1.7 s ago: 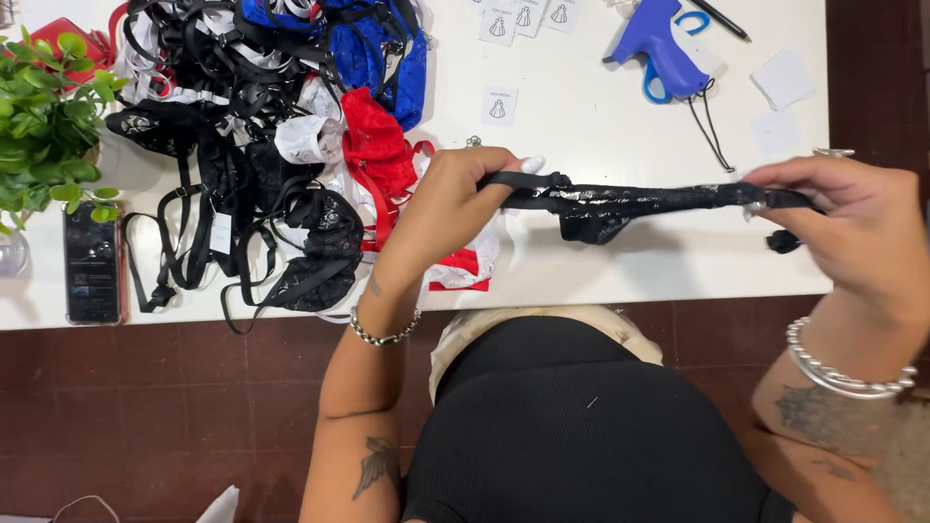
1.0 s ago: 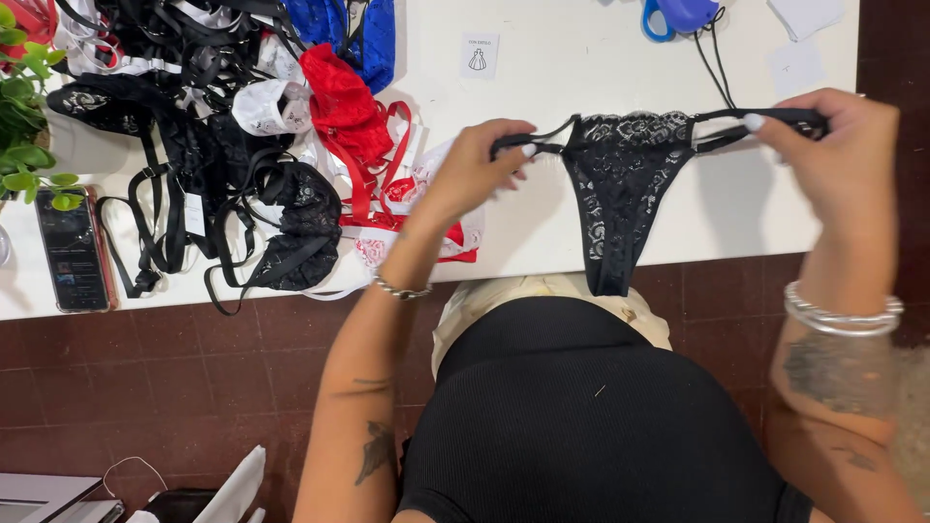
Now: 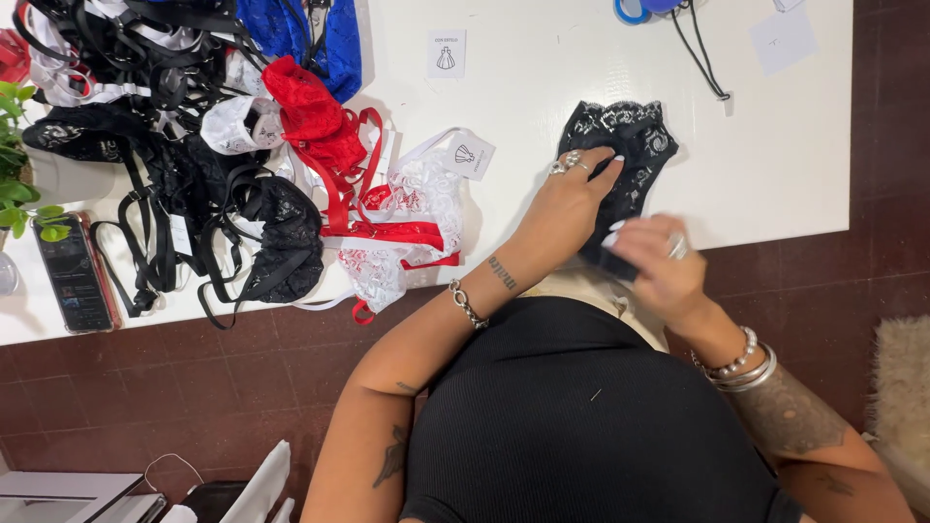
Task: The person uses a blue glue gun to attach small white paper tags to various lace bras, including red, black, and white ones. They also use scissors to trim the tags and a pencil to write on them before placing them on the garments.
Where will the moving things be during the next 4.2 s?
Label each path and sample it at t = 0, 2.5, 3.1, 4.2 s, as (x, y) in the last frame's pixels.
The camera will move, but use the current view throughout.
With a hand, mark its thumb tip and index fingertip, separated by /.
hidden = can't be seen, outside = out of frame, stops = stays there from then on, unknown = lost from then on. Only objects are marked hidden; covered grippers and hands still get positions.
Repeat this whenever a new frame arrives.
black lace thong: (622, 171) hidden hidden outside
black lace bra: (280, 243) (303, 223) (305, 239) outside
white tag with dress logo: (247, 227) (247, 227) (189, 267) hidden
left hand: (598, 186)/(617, 162) (217, 285)/(209, 279) (171, 274)/(166, 270) (143, 204)/(175, 171)

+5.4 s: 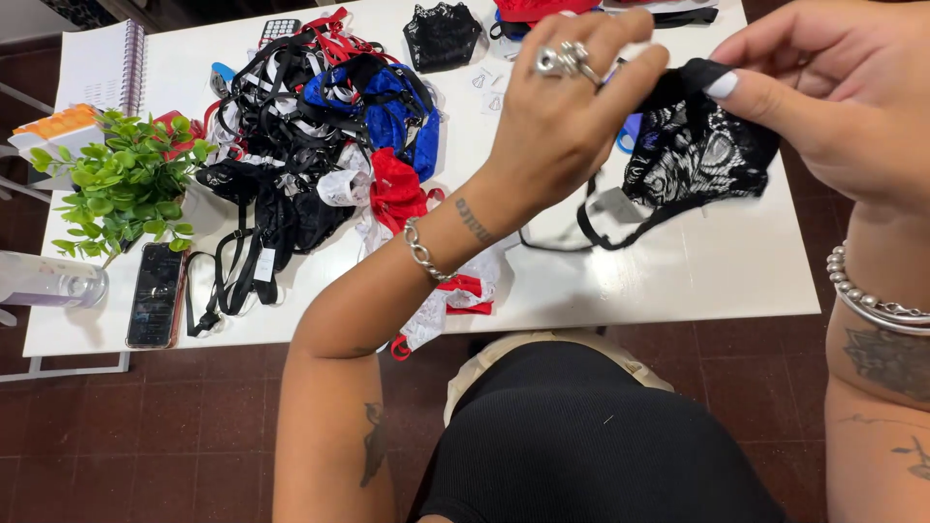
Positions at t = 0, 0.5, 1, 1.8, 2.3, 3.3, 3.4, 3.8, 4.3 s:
black lace bra: (695, 145) (671, 102) (681, 141) (721, 116) (664, 118) (625, 308) (619, 309) (647, 256) (685, 259)
white tag with dress logo: hidden (697, 160) (680, 248) (721, 214) (660, 219) hidden hidden hidden (735, 334)
left hand: (623, 67)/(655, 54) (518, 100)/(547, 43) (510, 68)/(517, 58) (549, 60)/(603, 27) (555, 45)/(574, 46) (486, 286)/(484, 303) (486, 277)/(484, 293) (526, 236)/(525, 233) (561, 200)/(531, 196)

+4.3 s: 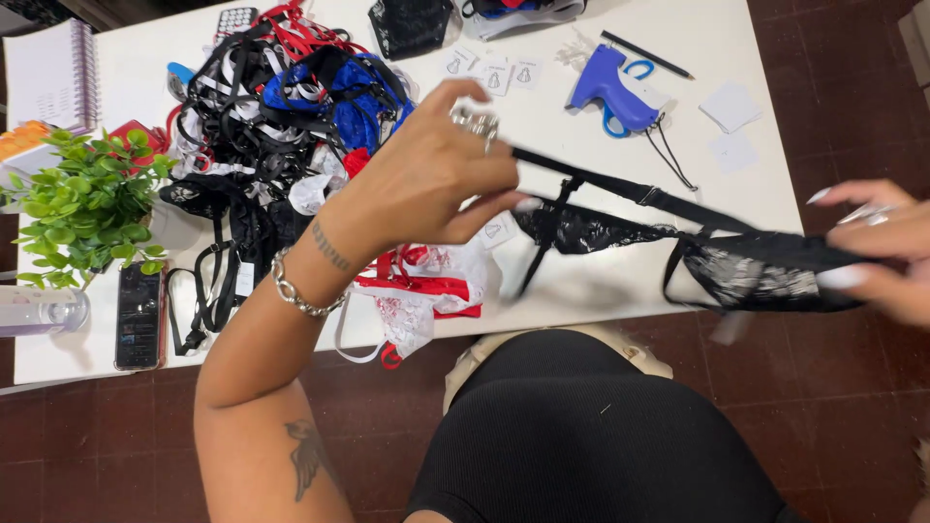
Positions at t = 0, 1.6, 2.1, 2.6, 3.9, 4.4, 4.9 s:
black lace bra: (676, 250) (635, 150) (681, 162) (678, 182) (643, 228) stops
white tag with dress logo: (731, 325) hidden (551, 215) hidden (574, 196) (555, 196) (560, 198)
left hand: (535, 201)/(503, 197) (496, 160)/(494, 141) (511, 159)/(496, 136) (507, 213)/(541, 198) (588, 211)/(566, 179) (570, 200)/(554, 177) (551, 200)/(547, 168)

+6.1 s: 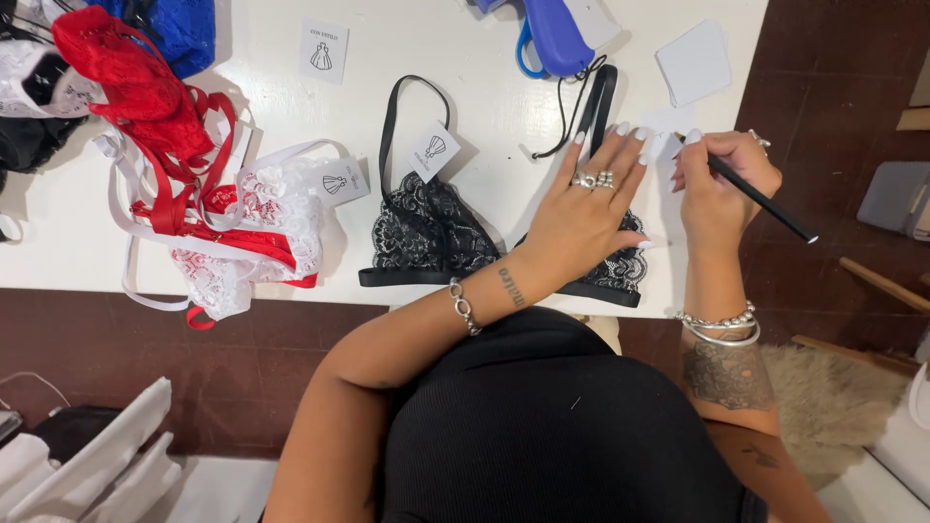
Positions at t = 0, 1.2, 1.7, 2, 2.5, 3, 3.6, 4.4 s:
blue tagging gun: (555, 29) (555, 29) (555, 29) (555, 29) (555, 29) (555, 29) (477, 10) (433, 38)
blue-handled scissors: (530, 52) (530, 52) (530, 52) (530, 52) (530, 52) (530, 52) (530, 52) outside
black pencil: (748, 189) (743, 192) (742, 189) (781, 102) outside outside stops
white handwritten paper tag: (668, 131) (671, 131) (670, 130) (671, 130) (668, 155) stops
left hand: (638, 244)/(641, 162) (645, 235)/(647, 149) (650, 226)/(648, 149) (660, 173)/(644, 106) (646, 178)/(644, 133) (473, 197)/(461, 199) (426, 164)/(406, 121) (414, 156)/(406, 112)
right hand: (698, 145)/(692, 161) (693, 142)/(685, 157) (697, 140)/(689, 152) (760, 75)/(760, 73) outside (636, 34)/(647, 17) (488, 82)/outside (587, 43)/(600, 13)

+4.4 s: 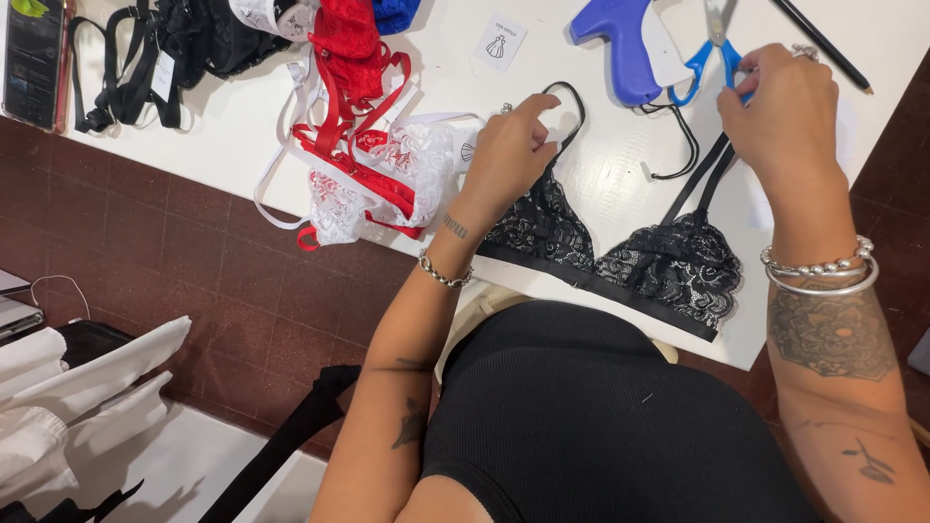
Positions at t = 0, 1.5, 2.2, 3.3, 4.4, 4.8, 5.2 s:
blue-handled scissors: (715, 51) (606, 148) (572, 235) (578, 192) (663, 177) (629, 174) (633, 132)
white tag with dress logo: hidden (548, 147) (543, 124) (549, 136) hidden hidden hidden
left hand: (547, 144)/(555, 105) (544, 141)/(538, 152) (524, 137)/(520, 111) (539, 155)/(534, 159) (574, 179)/(563, 148) (583, 177)/(578, 166) (592, 186)/(593, 168)
right hand: (726, 90)/(745, 67) (563, 169)/(621, 130) (564, 230)/(552, 251) (559, 195)/(560, 214) (643, 209)/(668, 196) (639, 170)/(644, 155) (607, 171)/(608, 161)

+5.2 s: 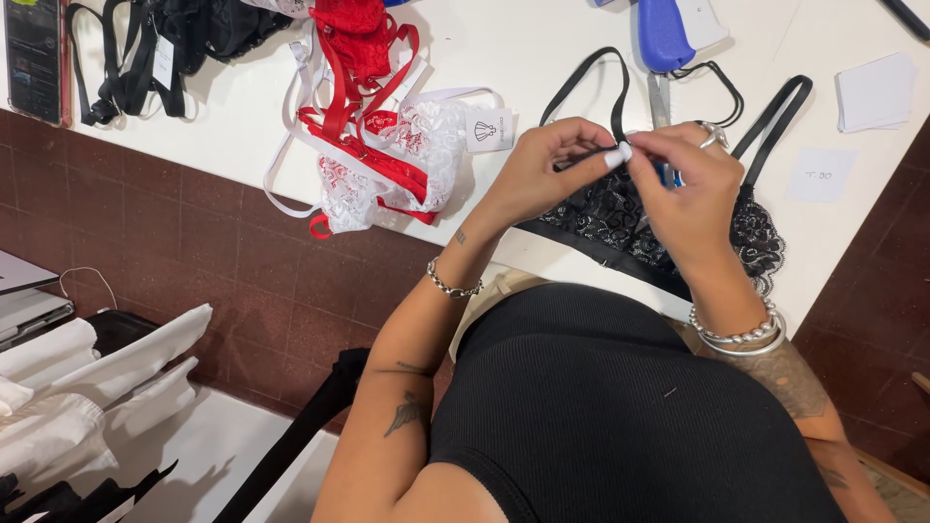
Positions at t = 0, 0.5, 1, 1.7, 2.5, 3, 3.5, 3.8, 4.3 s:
black lace bra: (628, 232) (627, 230) (643, 234) (637, 230) (633, 232) (661, 234) stops
blue tagging gun: (668, 30) (668, 30) (668, 30) (668, 30) outside (884, 194) outside outside outside
white handwritten paper tag: (822, 176) (822, 176) (822, 176) (822, 176) (822, 176) (822, 176) (822, 176) (822, 176) (859, 248)
left hand: (612, 165)/(614, 145) (616, 162)/(613, 143) (616, 165)/(613, 156) (607, 155)/(606, 150) (577, 116)/(577, 80) (632, 112)/(642, 85) (675, 109)/(701, 52) (795, 221)/(832, 137) (811, 249)/(900, 208)
right hand: (628, 147)/(630, 137) (631, 156)/(629, 159) (631, 156)/(629, 146) (634, 141)/(641, 147) (623, 28)/outside unknown

